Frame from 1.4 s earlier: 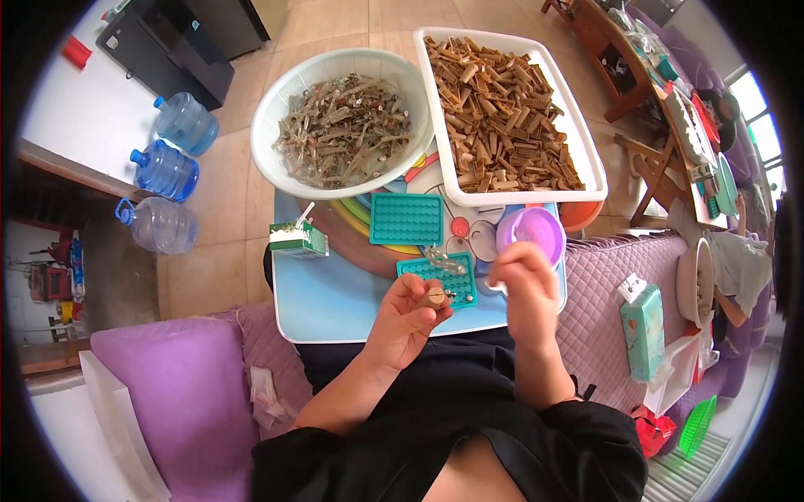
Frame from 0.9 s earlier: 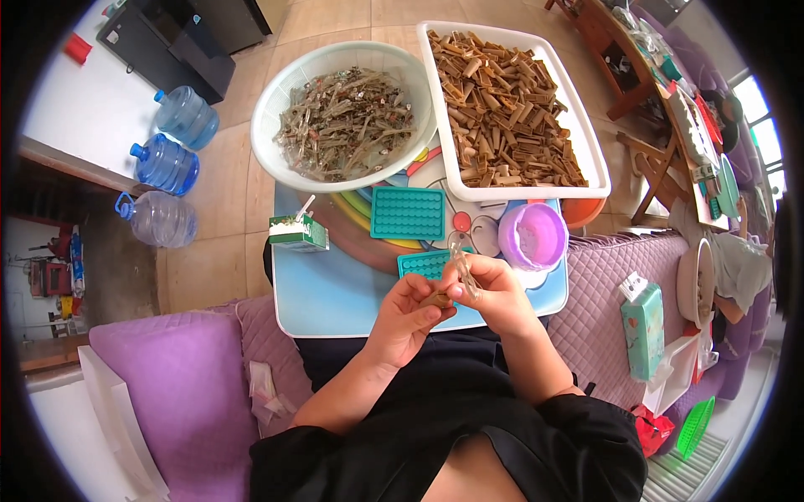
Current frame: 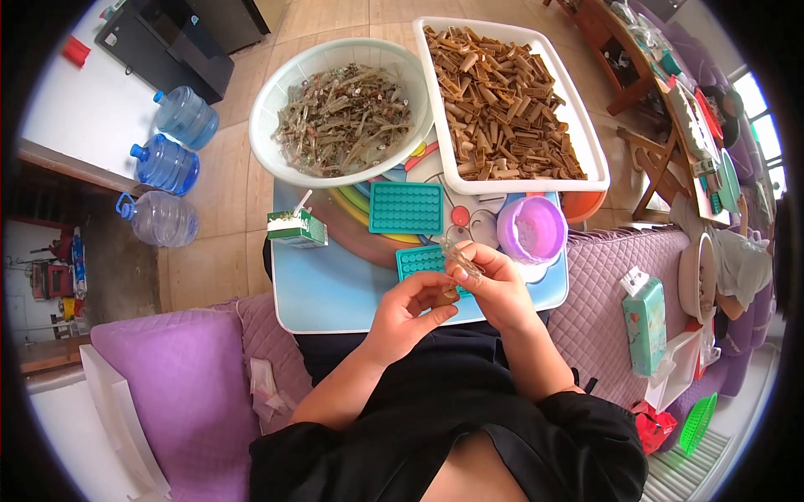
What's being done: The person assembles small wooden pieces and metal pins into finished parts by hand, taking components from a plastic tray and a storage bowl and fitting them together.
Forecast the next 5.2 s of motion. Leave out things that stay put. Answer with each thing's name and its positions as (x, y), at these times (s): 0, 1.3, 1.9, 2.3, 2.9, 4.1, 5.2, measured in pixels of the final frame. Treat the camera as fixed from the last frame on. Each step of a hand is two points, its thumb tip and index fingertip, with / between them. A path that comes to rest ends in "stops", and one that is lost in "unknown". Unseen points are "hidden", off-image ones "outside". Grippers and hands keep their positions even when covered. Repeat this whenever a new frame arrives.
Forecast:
brown cork-shaped piece with wire tail: (447, 294) (423, 327) (436, 321) (445, 304) (435, 303) (434, 296) (611, 240)
left hand: (453, 312)/(453, 282) (446, 327)/(445, 315) (447, 331)/(461, 316) (452, 318)/(452, 301) (441, 310)/(453, 295) (438, 303)/(447, 295) (415, 270)/(435, 275)
right hand: (460, 272)/(453, 269) (526, 227)/(525, 224) (528, 221)/(528, 214) (476, 289)/(472, 285) (449, 300)/(448, 295) (448, 299)/(450, 293) (617, 244)/(613, 240)

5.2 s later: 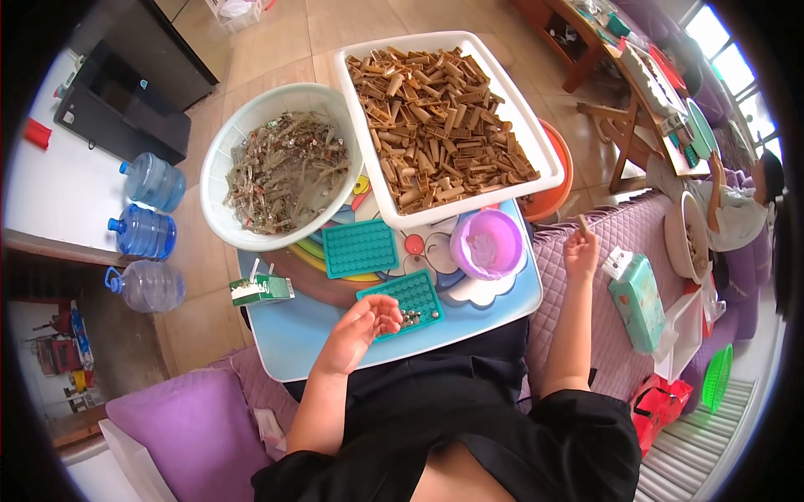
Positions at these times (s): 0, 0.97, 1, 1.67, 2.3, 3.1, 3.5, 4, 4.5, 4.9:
brown half-shell casing: hidden hidden hidden (341, 288) (333, 334) (342, 317) (357, 331) (365, 320) (378, 320) (392, 335)
bundled silver wire with metal contacts: hidden hidden hidden hidden hidden (375, 310) (389, 321) (398, 344) (386, 356) (398, 380)
left hand: (369, 315)/(394, 312) (368, 334)/(387, 324) (363, 332)/(381, 322) (347, 298)/(357, 273) (335, 336)/(334, 327) (364, 309)/(371, 293) (386, 323)/(388, 306) (361, 320)/(375, 299) (384, 331)/(383, 296) (394, 346)/(399, 313)
right hand: (590, 230)/(585, 226) (432, 188)/(437, 178) (431, 186)/(436, 177) (359, 305)/(361, 294) (312, 153)/(315, 158) (394, 310)/(390, 304) (407, 323)/(402, 308) (405, 323)/(406, 312) (394, 326)/(398, 323) (404, 347)/(391, 318)

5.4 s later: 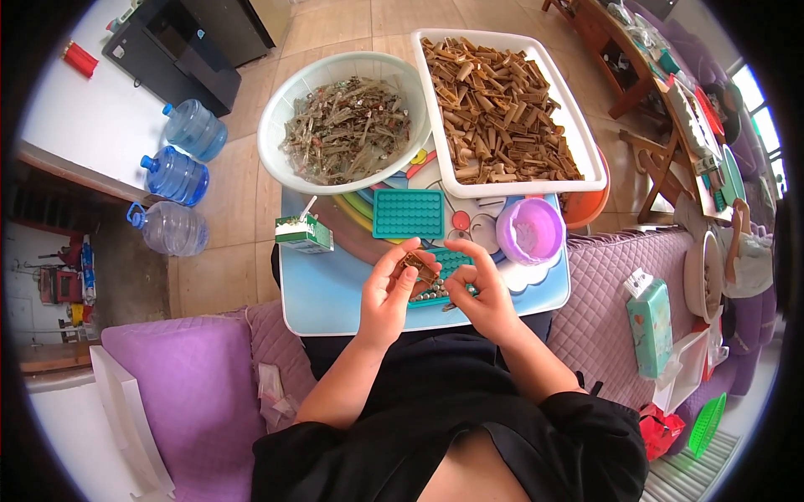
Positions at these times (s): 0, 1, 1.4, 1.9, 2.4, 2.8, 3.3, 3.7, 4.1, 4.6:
brown half-shell casing: (418, 269) (380, 274) (382, 273) (385, 270) (413, 277) (418, 278) (416, 272) (399, 276) (390, 277) (380, 271)
bundled silver wire with metal contacts: (440, 301) (409, 290) (407, 297) (404, 298) (416, 306) (421, 307) (422, 307) (409, 305) (403, 303) (392, 300)
small silver button batteries: hidden hidden hidden hidden (409, 266) (414, 265) (415, 267) (396, 268) (387, 267) (379, 260)
left hand: (411, 268)/(417, 244) (368, 265)/(375, 257) (370, 265)/(376, 257) (376, 266)/(380, 253) (407, 272)/(410, 254) (415, 271)/(418, 252) (418, 275)/(420, 252) (397, 273)/(397, 253) (384, 264)/(389, 248) (375, 258)/(380, 241)
right hand: (446, 287)/(447, 247) (439, 282)/(436, 274) (430, 286)/(428, 276) (429, 282)/(427, 275) (424, 275)/(420, 263) (427, 271)/(422, 257) (439, 265)/(437, 255) (430, 282)/(432, 277) (426, 279)/(427, 269) (423, 279)/(423, 274)

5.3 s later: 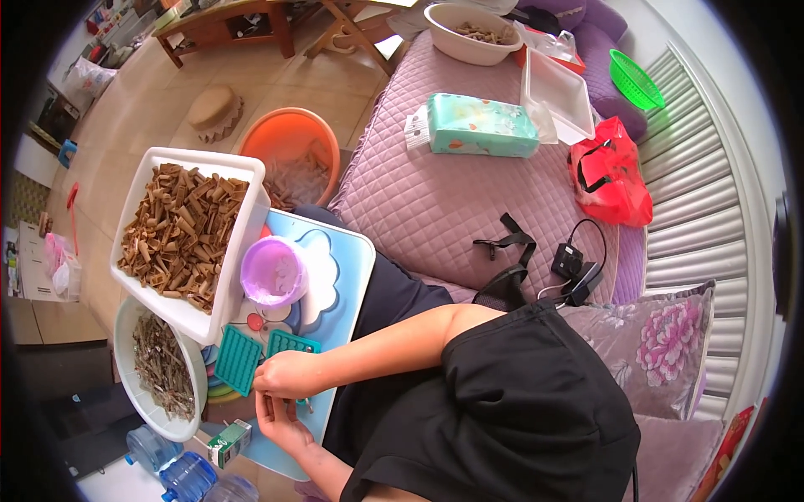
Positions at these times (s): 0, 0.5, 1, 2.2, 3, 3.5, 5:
left hand: (271, 393)/(259, 382) (263, 404)/(248, 393) (263, 405)/(248, 393) (279, 408)/(260, 393) (273, 412)/(260, 398) (271, 407)/(259, 392) (280, 405)/(269, 392)
right hand: (273, 394)/(271, 389) (272, 410)/(259, 402) (274, 410)/(257, 403) (266, 402)/(256, 395) (203, 277)/(197, 271) (185, 240)/(185, 235) (204, 251)/(200, 239)

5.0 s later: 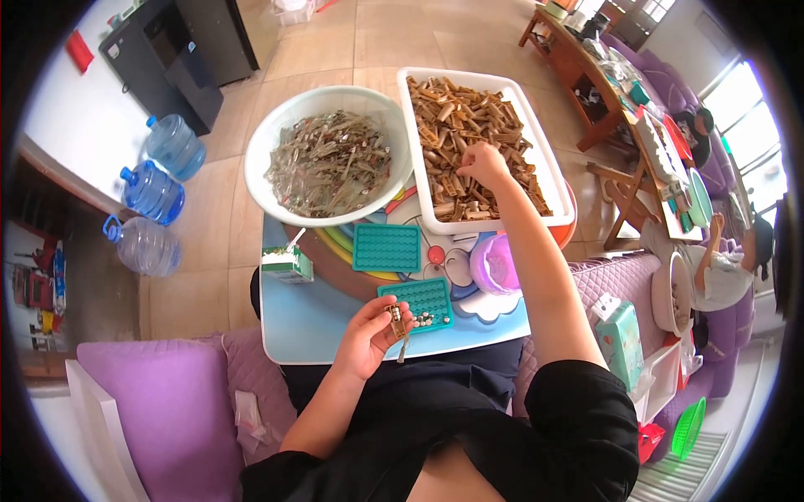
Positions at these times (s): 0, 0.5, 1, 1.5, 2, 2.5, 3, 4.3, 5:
brown half-shell casing: (397, 321) (403, 323) (409, 325) (400, 302) (402, 303) (410, 315) (404, 318) (392, 324) (418, 322)
bundled silver wire with metal contacts: (403, 350) (406, 354) (412, 354) hidden hidden hidden (426, 318) hidden (433, 340)
brown half-shell cover: hidden hidden hidden (421, 284) (407, 300) (412, 313) (406, 316) (394, 322) (420, 320)
small silver button batteries: (394, 315) (401, 317) (407, 318) (397, 298) hidden hidden hidden hidden hidden
left hand: (385, 315)/(392, 300) (392, 319)/(398, 303) (396, 318)/(404, 303) (392, 305)/(395, 282) (398, 310)/(396, 287) (422, 319)/(419, 297) (415, 322)/(413, 303) (396, 324)/(388, 307) (409, 334)/(400, 311)
right hand: (459, 173)/(468, 166) (467, 176)/(478, 175) (482, 192)/(487, 184) (422, 299)/(420, 280) (408, 319)/(412, 296) (412, 326)/(416, 308) (420, 330)/(422, 305) (397, 332)/(393, 306) (430, 336)/(432, 319)

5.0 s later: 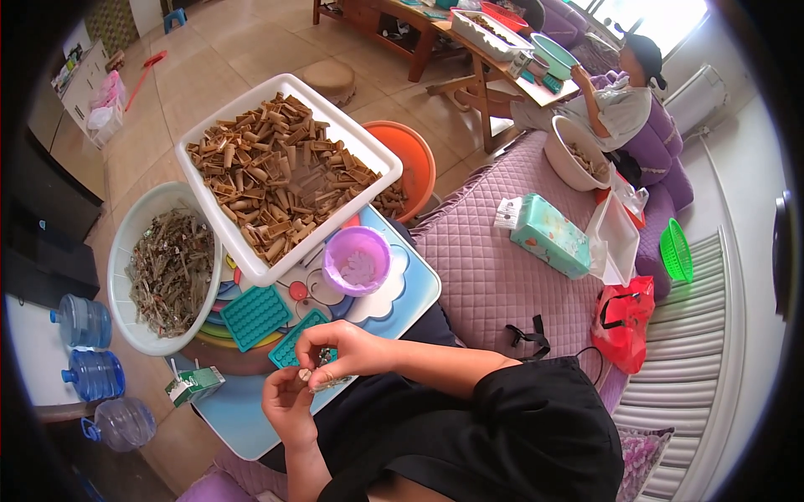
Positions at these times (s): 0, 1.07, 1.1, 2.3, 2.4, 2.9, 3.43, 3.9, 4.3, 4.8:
brown half-shell casing: (305, 375) hidden hidden (272, 378) (275, 379) (270, 382) (257, 378) (273, 377) (308, 358) (298, 358)
bundled silver wire with metal contacts: (329, 382) (330, 386) (329, 386) (301, 386) (299, 386) (295, 393) (285, 398) (298, 399) (330, 393) (324, 385)
brown half-shell cover: (305, 373) hidden hidden (272, 377) (275, 378) (270, 380) (256, 376) (272, 376) (307, 356) (296, 357)
left hand: (309, 387)/(290, 371) (329, 377)/(310, 357) (328, 378)/(309, 358) (291, 375)/(283, 368) (291, 376)/(284, 368) (279, 378)/(277, 371) (261, 377)/(267, 372) (280, 374)/(288, 371) (322, 359)/(326, 353) (318, 352)/(319, 348)
right hand: (314, 388)/(311, 368) (318, 379)/(293, 360) (318, 378)/(293, 359) (357, 266)/(358, 266) (357, 269)/(356, 269) (359, 269)/(352, 266) (371, 244)/(368, 234) (380, 239)/(378, 228) (348, 292)/(341, 286) (330, 352)/(326, 343)

